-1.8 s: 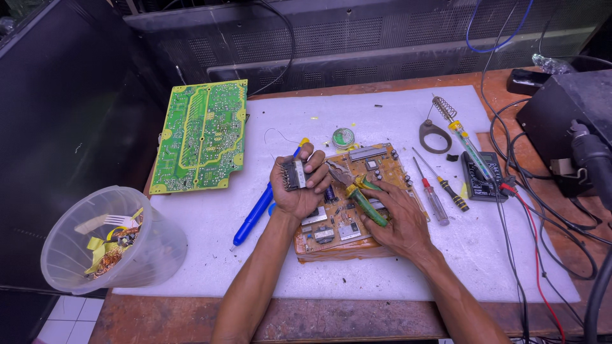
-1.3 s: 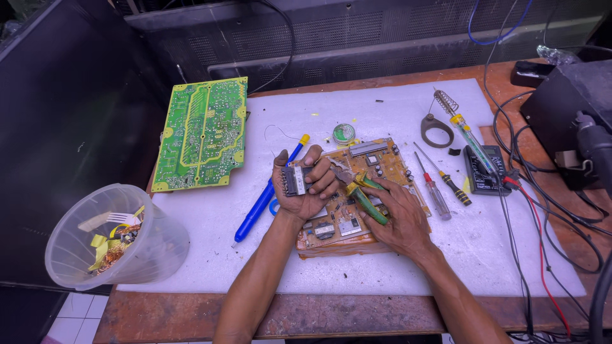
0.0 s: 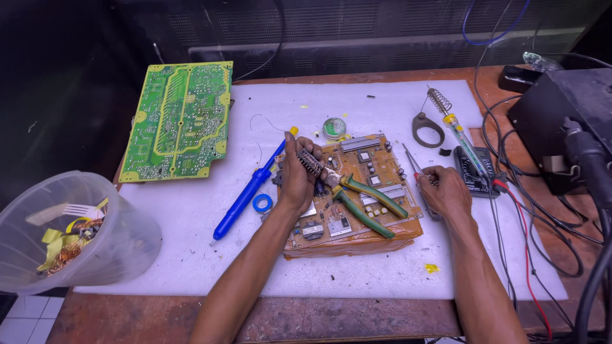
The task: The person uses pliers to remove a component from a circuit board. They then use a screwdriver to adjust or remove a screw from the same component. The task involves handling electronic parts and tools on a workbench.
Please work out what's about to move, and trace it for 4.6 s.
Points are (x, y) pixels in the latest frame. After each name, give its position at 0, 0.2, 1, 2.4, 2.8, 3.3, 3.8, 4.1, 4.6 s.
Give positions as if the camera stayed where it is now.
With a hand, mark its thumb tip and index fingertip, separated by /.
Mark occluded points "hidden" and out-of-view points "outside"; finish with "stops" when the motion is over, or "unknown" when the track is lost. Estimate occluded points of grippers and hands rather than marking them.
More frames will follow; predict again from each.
small black transformer with pins: (310, 161) (309, 163) (294, 164) (302, 150) (306, 150) (312, 155) (302, 150) (299, 152) (309, 158)
black and yellow handled screwdriver: (430, 179) (425, 179) (308, 199) (357, 184) (360, 187) (368, 203) (358, 201) (356, 187) (364, 183)
left hand: (285, 134)/(310, 147) (283, 135)/(310, 149) (265, 136)/(295, 157) (291, 110)/(310, 141) (288, 113)/(313, 141) (307, 115)/(321, 147) (289, 109)/(310, 145) (272, 112)/(306, 142) (281, 123)/(317, 153)
right hand: (422, 177)/(425, 174) (424, 181)/(425, 177) (312, 191)/(299, 161) (335, 182)/(316, 170) (336, 185)/(316, 170) (338, 181)/(317, 167) (327, 183)/(310, 163) (338, 187)/(319, 166) (337, 182)/(318, 160)

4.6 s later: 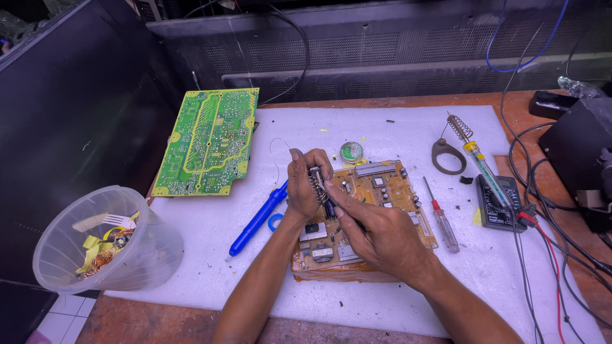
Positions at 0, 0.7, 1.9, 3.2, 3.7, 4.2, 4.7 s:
small black transformer with pins: (318, 183) (328, 186) (324, 190) (313, 190) stops
black and yellow handled screwdriver: (352, 216) (360, 217) (356, 229) (363, 227) (358, 232) (357, 229) (370, 225)
left hand: (291, 151)/(326, 179) (313, 148)/(336, 184) (293, 160)/(330, 189) (277, 162)/(320, 185) (276, 179)/(318, 193) (278, 181)/(318, 190) (270, 169)/(314, 187)
right hand: (340, 209)/(322, 187) (346, 203)/(331, 186) (338, 207)/(335, 193) (347, 210)/(333, 186) (341, 219)/(327, 193) (337, 219)/(324, 186) (354, 204)/(332, 173)

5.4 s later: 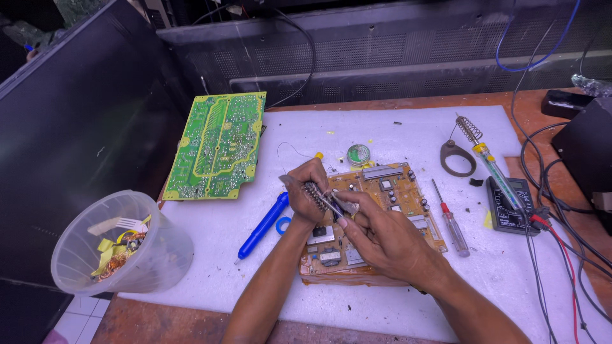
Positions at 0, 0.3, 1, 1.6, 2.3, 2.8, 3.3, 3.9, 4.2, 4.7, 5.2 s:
left hand: (281, 179)/(325, 192) (294, 188)/(326, 195) (302, 192)/(328, 194) (289, 197)/(323, 197) (281, 166)/(320, 194) (297, 194)/(327, 202) (287, 190)/(323, 186) (285, 161)/(315, 185) (285, 164)/(315, 187) (272, 168)/(309, 187) (275, 176)/(313, 189)
right hand: (343, 226)/(338, 199) (346, 227)/(339, 189) (350, 230)/(341, 188) (354, 223)/(342, 189) (344, 227)/(334, 206) (350, 228)/(340, 207) (351, 231)/(340, 205) (344, 235)/(333, 210) stops

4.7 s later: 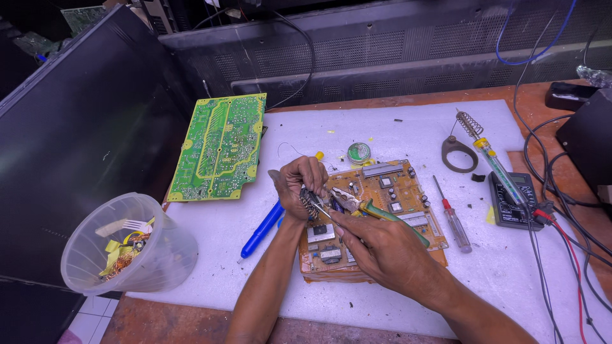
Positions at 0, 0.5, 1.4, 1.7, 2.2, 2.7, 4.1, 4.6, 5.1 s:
black and yellow handled screwdriver: (361, 240) (361, 238) (357, 239) (356, 238) (368, 244) (360, 245) (362, 235) (357, 238) (357, 228)
left hand: (270, 170)/(308, 188) (273, 178)/(312, 190) (275, 204)/(310, 196) (271, 211)/(308, 196) (273, 203)/(312, 199) (266, 189)/(309, 194) (265, 175)/(309, 183) (265, 185)/(307, 187) (272, 172)/(310, 180)

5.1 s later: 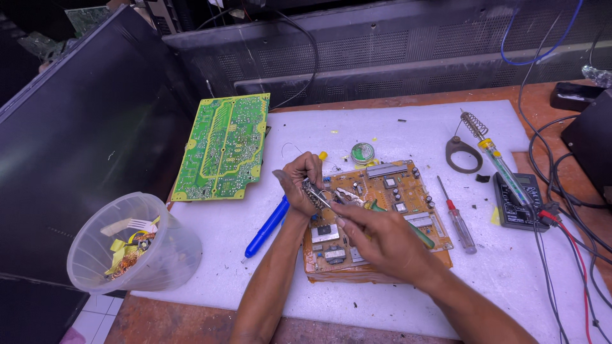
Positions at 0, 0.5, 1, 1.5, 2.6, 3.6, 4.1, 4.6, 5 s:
black and yellow handled screwdriver: (361, 229) (357, 227) (358, 235) (363, 232) (360, 243) (348, 236) (352, 230) (358, 235) (360, 240)
left hand: (276, 174)/(314, 182) (296, 175)/(326, 188) (277, 152)/(315, 182) (279, 156)/(317, 183) (274, 163)/(308, 185) (266, 160)/(300, 181) (277, 154)/(308, 178) (264, 154)/(297, 179) (265, 157)/(302, 183)
right hand: (346, 227)/(333, 204) (340, 217)/(330, 203) (348, 234)/(334, 207) (358, 234)/(341, 206) (342, 233)/(328, 212) (333, 218)/(327, 219) (341, 213)/(334, 215) (348, 229)/(337, 222) (340, 233)/(332, 221)

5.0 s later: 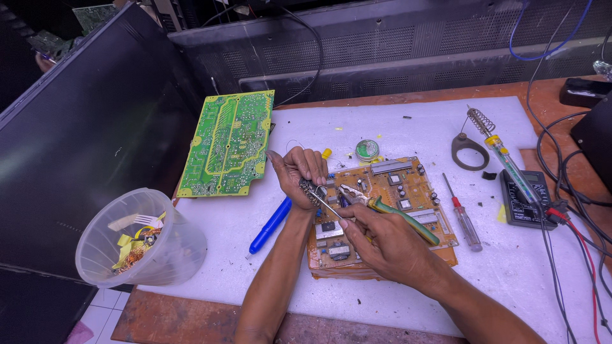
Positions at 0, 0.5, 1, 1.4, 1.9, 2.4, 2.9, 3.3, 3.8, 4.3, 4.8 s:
left hand: (269, 151)/(306, 177) (277, 157)/(313, 180) (274, 156)/(309, 179) (279, 157)/(314, 181) (275, 155)/(312, 180) (263, 163)/(299, 179) (275, 151)/(309, 173) (275, 150)/(308, 171) (273, 149)/(306, 171) (275, 155)/(312, 174) (264, 156)/(304, 174)

